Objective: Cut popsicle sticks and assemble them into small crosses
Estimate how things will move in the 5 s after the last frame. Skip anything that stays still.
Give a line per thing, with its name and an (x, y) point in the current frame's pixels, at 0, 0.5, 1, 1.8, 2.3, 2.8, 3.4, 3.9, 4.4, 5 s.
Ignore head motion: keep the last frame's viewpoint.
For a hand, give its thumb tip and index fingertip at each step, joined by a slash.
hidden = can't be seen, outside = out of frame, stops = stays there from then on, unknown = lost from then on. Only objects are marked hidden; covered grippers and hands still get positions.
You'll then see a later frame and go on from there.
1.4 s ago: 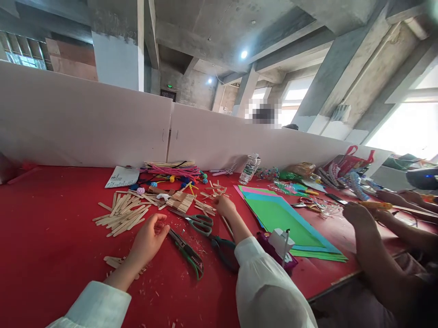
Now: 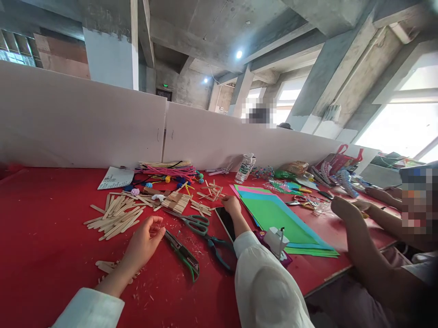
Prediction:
left hand: (165, 226)/(162, 222) (165, 226)/(162, 222) (165, 225)/(161, 222) (165, 226)/(162, 222) (165, 226)/(161, 222) (165, 226)/(162, 223) (164, 227)/(162, 222) (164, 226)/(161, 222) (165, 226)/(162, 220) (168, 230)/(162, 233)
right hand: (221, 200)/(223, 201) (224, 202)/(225, 201) (221, 201)/(222, 201) (224, 197)/(223, 196) (202, 211)/(202, 207) unknown

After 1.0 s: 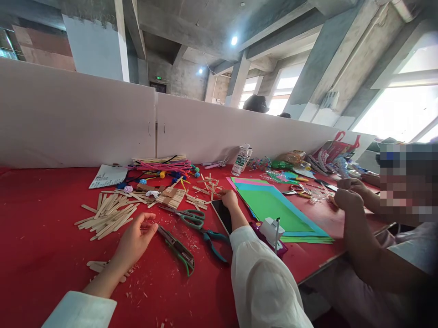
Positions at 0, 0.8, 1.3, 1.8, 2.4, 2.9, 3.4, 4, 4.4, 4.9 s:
long popsicle stick: hidden hidden hidden hidden hidden hidden hidden (166, 235) (169, 243) (169, 243)
left hand: (157, 223)/(155, 219) (158, 223)/(155, 219) (157, 224)/(154, 219) (157, 224)/(155, 220) (157, 224)/(155, 220) (157, 224)/(154, 219) (157, 223)/(154, 218) (161, 227)/(155, 231) (155, 220)/(153, 227) (158, 227)/(152, 222)
right hand: (217, 194)/(218, 194) (219, 190)/(219, 190) (197, 206)/(198, 201) unknown

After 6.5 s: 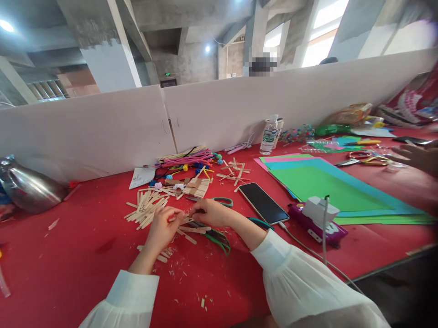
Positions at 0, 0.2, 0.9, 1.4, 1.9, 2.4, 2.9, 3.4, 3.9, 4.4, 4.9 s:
short cut popsicle stick: (179, 215) (185, 207) (165, 195) (164, 199) (169, 203) (180, 198) (175, 201) (176, 201) (176, 201) (179, 200) (170, 202)
short cut popsicle stick: (189, 217) (191, 204) (185, 206) (182, 205) (183, 207) (179, 205) (176, 203) (175, 205) (173, 205) (174, 204) (173, 208)
left hand: (184, 214)/(184, 217) (179, 210)/(179, 218) (168, 203)/(166, 208) (167, 204)/(166, 209) (170, 207)/(171, 212) (177, 206)/(175, 216) (176, 205)/(174, 212) (177, 205)/(177, 214) (176, 206)/(175, 214) (179, 209)/(175, 212) (167, 202)/(165, 212)
right hand: (195, 217)/(190, 220) (195, 206)/(190, 206) (193, 207)/(194, 212) (190, 207)/(193, 212) (190, 207)/(192, 212) (187, 209)/(187, 212) (188, 207)/(187, 211) (188, 207)/(183, 207) (185, 210)/(180, 204) (188, 209)/(181, 210) (194, 233)/(195, 225)

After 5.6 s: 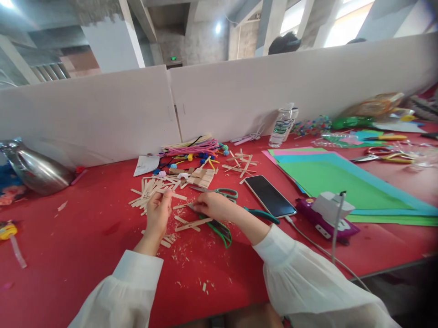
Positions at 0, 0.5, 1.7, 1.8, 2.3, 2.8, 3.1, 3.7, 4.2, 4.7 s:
short cut popsicle stick: (174, 190) (174, 189) (167, 187) (168, 189) (170, 182) (168, 183) (169, 183) (168, 183) (166, 184) (171, 186)
short cut popsicle stick: (176, 196) (176, 196) (172, 191) (173, 192) (172, 190) (170, 189) (171, 190) (168, 189) (165, 188) (172, 190)
short cut popsicle stick: (182, 206) (180, 205) (189, 192) (189, 193) (188, 191) (185, 190) (186, 191) (184, 191) (181, 192) (187, 175)
right hand: (197, 208)/(197, 210) (196, 203)/(196, 206) (194, 191)/(197, 194) (194, 191)/(198, 194) (194, 190)/(199, 196) (193, 189)/(199, 194) (194, 189)/(198, 193) (193, 193)/(193, 192) (193, 194)/(192, 195) (201, 186)/(193, 183)

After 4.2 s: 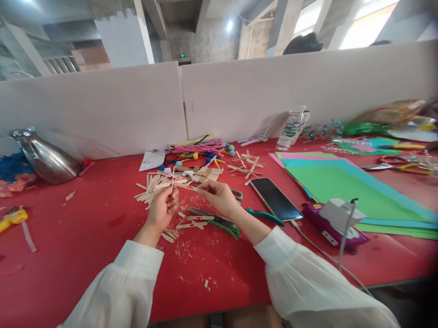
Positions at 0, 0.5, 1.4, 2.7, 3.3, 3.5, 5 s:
short cut popsicle stick: (173, 179) (177, 182) (186, 184) (174, 183) (175, 186) stops
short cut popsicle stick: (172, 184) (179, 187) (184, 189) (175, 187) (176, 193) stops
short cut popsicle stick: (191, 188) (198, 171) (197, 183) (189, 188) stops
left hand: (175, 188)/(175, 191) (178, 189)/(175, 197) (189, 193)/(182, 199) (175, 184)/(171, 194) (175, 184)/(173, 193) (175, 184)/(175, 192) (176, 195)/(169, 198)
right hand: (199, 192)/(198, 193) (208, 184)/(200, 181) (194, 194)/(194, 197) (201, 191)/(193, 189) (201, 194)/(190, 192) stops

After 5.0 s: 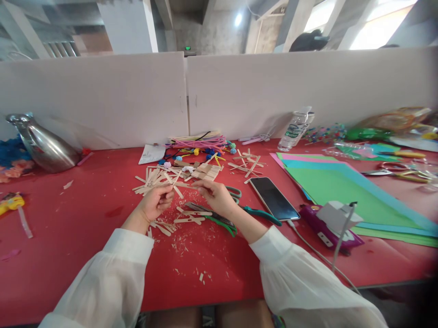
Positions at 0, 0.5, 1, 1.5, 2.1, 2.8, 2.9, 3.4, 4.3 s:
short cut popsicle stick: (175, 180) (173, 184) (194, 194) (193, 195) (193, 189) (194, 185) (194, 185) (191, 189) (192, 192)
short cut popsicle stick: (174, 186) (175, 183) (189, 197) (191, 200) (189, 190) (188, 187) (187, 187) (184, 192) (185, 194)
short cut popsicle stick: (187, 185) (193, 179) (197, 175) (198, 180) (210, 183) (206, 185) (206, 185) (202, 190) (204, 189)
left hand: (174, 189)/(167, 192) (178, 186)/(175, 185) (192, 201)/(192, 202) (194, 206)/(195, 211) (192, 194)/(189, 188) (191, 191)/(188, 201) (188, 187)/(184, 202) (183, 187)/(176, 199) (184, 188)/(179, 203)
right hand: (201, 189)/(190, 187) (201, 183)/(199, 181) (203, 178)/(206, 185) (195, 196)/(199, 201) (196, 188)/(198, 191) (193, 187)/(197, 193) (193, 187)/(196, 193) (190, 193)/(196, 196) (193, 194)/(194, 197)

